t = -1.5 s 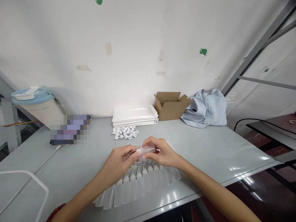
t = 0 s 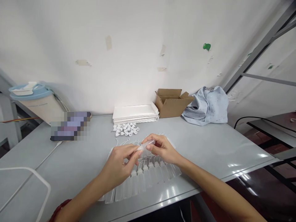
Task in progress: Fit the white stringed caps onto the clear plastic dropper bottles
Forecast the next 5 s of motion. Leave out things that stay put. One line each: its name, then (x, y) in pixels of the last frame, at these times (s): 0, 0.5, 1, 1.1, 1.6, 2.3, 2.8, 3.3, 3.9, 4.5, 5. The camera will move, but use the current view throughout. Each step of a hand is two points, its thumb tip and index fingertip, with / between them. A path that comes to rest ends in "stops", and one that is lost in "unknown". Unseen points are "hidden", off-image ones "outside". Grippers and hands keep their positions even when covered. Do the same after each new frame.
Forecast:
clear plastic dropper bottle: (147, 146) (160, 121) (159, 124) stops
clear plastic dropper bottle: (170, 143) (170, 143) (170, 143) (170, 143) (170, 143) (171, 144) (169, 138) (147, 149) (146, 147) stops
white cap: (140, 150) (155, 120) (155, 123) stops
white cap: hidden hidden hidden hidden (116, 135) (116, 131) (123, 133) (135, 140) (139, 143) (140, 144) (139, 145)
left hand: (141, 151)/(139, 163) (119, 133)/(120, 133) (117, 135)/(118, 134) (118, 135)/(119, 134) (118, 135)/(118, 136) (119, 131)/(118, 131) (124, 130)/(127, 130) (136, 138)/(140, 139) (138, 143)/(139, 141) (140, 146)/(142, 146) (141, 147)/(143, 148)
right hand: (145, 146)/(143, 146) (162, 120)/(157, 120) (160, 125)/(157, 122) (160, 126)/(157, 122) (168, 119)/(167, 121) (171, 145)/(178, 148) (170, 140)/(174, 141) (148, 155)/(147, 151) (147, 146)/(144, 151) (148, 137)/(144, 144) (148, 137)/(146, 144)

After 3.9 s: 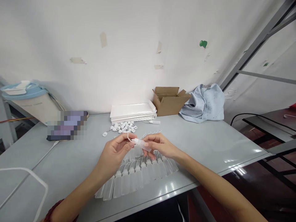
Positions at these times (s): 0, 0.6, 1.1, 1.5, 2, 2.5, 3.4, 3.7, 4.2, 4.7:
clear plastic dropper bottle: (143, 145) (145, 142) (145, 144) (145, 145) (146, 146) (144, 143) (142, 148) (143, 148) (156, 122) (157, 120)
white cap: (136, 141) (137, 142) (136, 143) (137, 146) (139, 147) (137, 147) (137, 153) (139, 152) (150, 122) (153, 120)
left hand: (135, 141)/(136, 139) (137, 143)/(139, 143) (138, 145)/(140, 146) (139, 143)/(138, 155) (139, 149)/(139, 154) (139, 147)/(135, 155) (139, 153)/(131, 165) (138, 152)/(136, 157) (107, 131)/(108, 126) (107, 134)/(108, 130)
right hand: (144, 144)/(141, 148) (145, 134)/(141, 142) (145, 135)/(143, 141) (145, 135)/(144, 142) (145, 135)/(144, 142) (144, 141)/(145, 142) (144, 140)/(147, 146) (142, 140)/(149, 146) (156, 124)/(157, 122) (161, 122)/(160, 121)

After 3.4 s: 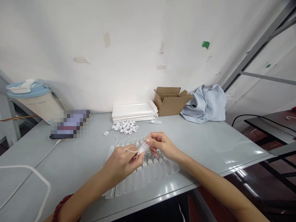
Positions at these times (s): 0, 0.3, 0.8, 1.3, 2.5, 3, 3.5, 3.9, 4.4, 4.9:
clear plastic dropper bottle: (144, 147) (145, 147) (157, 122) (158, 120) stops
clear plastic dropper bottle: hidden hidden (165, 142) (165, 142) (163, 131) (149, 154) (147, 148) (145, 142) (146, 143) (145, 146)
white cap: (139, 152) (141, 151) (152, 122) (154, 120) hidden (152, 119) stops
white cap: (106, 133) (106, 133) (107, 133) (107, 133) (129, 138) (140, 143) (138, 143) (137, 142) (140, 143) (139, 146)
left hand: (141, 152)/(133, 164) (139, 152)/(138, 156) (109, 130)/(110, 125) (108, 133)/(110, 130) (131, 137)/(128, 136) (139, 143)/(140, 140) (138, 142)/(138, 140) (139, 141)/(135, 141) (140, 145)/(139, 146) (140, 147)/(141, 150)
right hand: (146, 139)/(149, 146) (144, 139)/(151, 146) (158, 124)/(158, 122) (162, 123)/(161, 121) (162, 130)/(167, 134) (148, 151)/(147, 155) (146, 145)/(143, 153) (142, 145)/(142, 143) (145, 136)/(145, 150) (145, 139)/(151, 152)

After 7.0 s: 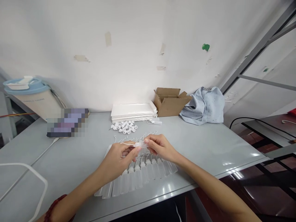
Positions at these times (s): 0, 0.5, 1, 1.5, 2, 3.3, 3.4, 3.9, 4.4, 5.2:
clear plastic dropper bottle: (142, 145) (143, 146) (145, 147) (143, 143) (154, 125) (158, 126) stops
clear plastic dropper bottle: hidden hidden hidden hidden (159, 143) (163, 136) (162, 135) (148, 147) (146, 148) (145, 148)
white cap: (136, 145) (139, 146) (141, 147) (140, 145) (150, 126) (153, 126) stops
white cap: hidden hidden hidden hidden hidden hidden (130, 135) (141, 139) (141, 144) (139, 143)
left hand: (140, 147)/(138, 158) (139, 147)/(135, 161) (140, 149)/(141, 154) (138, 148)/(139, 147) (129, 135)/(131, 129) (132, 134)/(132, 124) (134, 135)/(135, 127) (139, 139)/(139, 135) (141, 144)/(139, 144) (139, 141)/(139, 141)
right hand: (145, 141)/(148, 148) (145, 144)/(145, 149) (144, 138)/(152, 148) (144, 138)/(145, 143) (157, 127)/(155, 125) (162, 136)/(168, 140) (161, 134)/(166, 139) (150, 151)/(144, 151) (148, 153)/(141, 153) (147, 145)/(141, 149)

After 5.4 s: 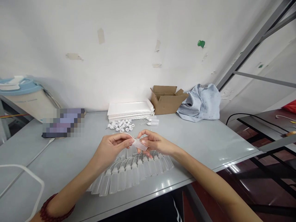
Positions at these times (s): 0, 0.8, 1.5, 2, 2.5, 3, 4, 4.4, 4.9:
clear plastic dropper bottle: (141, 145) (140, 137) (141, 138) (140, 140) (140, 141) (140, 140) (151, 125) (155, 125) (156, 125)
white cap: (135, 142) (131, 139) (133, 141) (133, 143) (133, 143) (133, 143) (147, 125) (151, 124) (151, 125)
left hand: (135, 139)/(134, 141) (134, 138)/(134, 140) (136, 143)/(135, 144) (135, 142)/(134, 154) (134, 145)/(135, 147) (135, 142)/(130, 156) (124, 136)/(127, 134) (125, 136)/(127, 137) (125, 136)/(126, 137)
right hand: (142, 141)/(138, 140) (140, 141)/(139, 136) (142, 137)/(143, 142) (141, 140)/(137, 137) (142, 138)/(140, 141) (142, 140)/(140, 139) (152, 125)/(154, 125) (156, 126)/(156, 124) (155, 126)/(156, 124)

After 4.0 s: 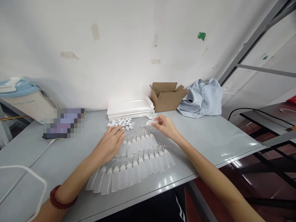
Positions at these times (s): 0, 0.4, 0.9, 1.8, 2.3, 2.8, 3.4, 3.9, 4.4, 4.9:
clear plastic dropper bottle: (153, 140) (153, 140) (153, 140) (155, 140) (145, 144) (142, 146) (140, 140) stops
white cap: hidden hidden hidden (124, 132) (134, 135) (136, 139) stops
left hand: (124, 135)/(128, 132) (126, 135)/(127, 136) (125, 135)/(126, 136) (125, 133)/(125, 132) (133, 135)/(134, 132) (136, 139)/(136, 137) (134, 141)/(136, 141) (135, 139)/(136, 143) (136, 141)/(136, 143) (136, 143)/(136, 144)
right hand: (152, 123)/(155, 123) (157, 124)/(157, 122) (155, 124)/(156, 122) (154, 138)/(159, 140) (146, 144)/(144, 144) (141, 146)/(137, 146) (140, 138)/(137, 140) (140, 137)/(138, 140) (141, 136)/(139, 139) (141, 137)/(143, 142)

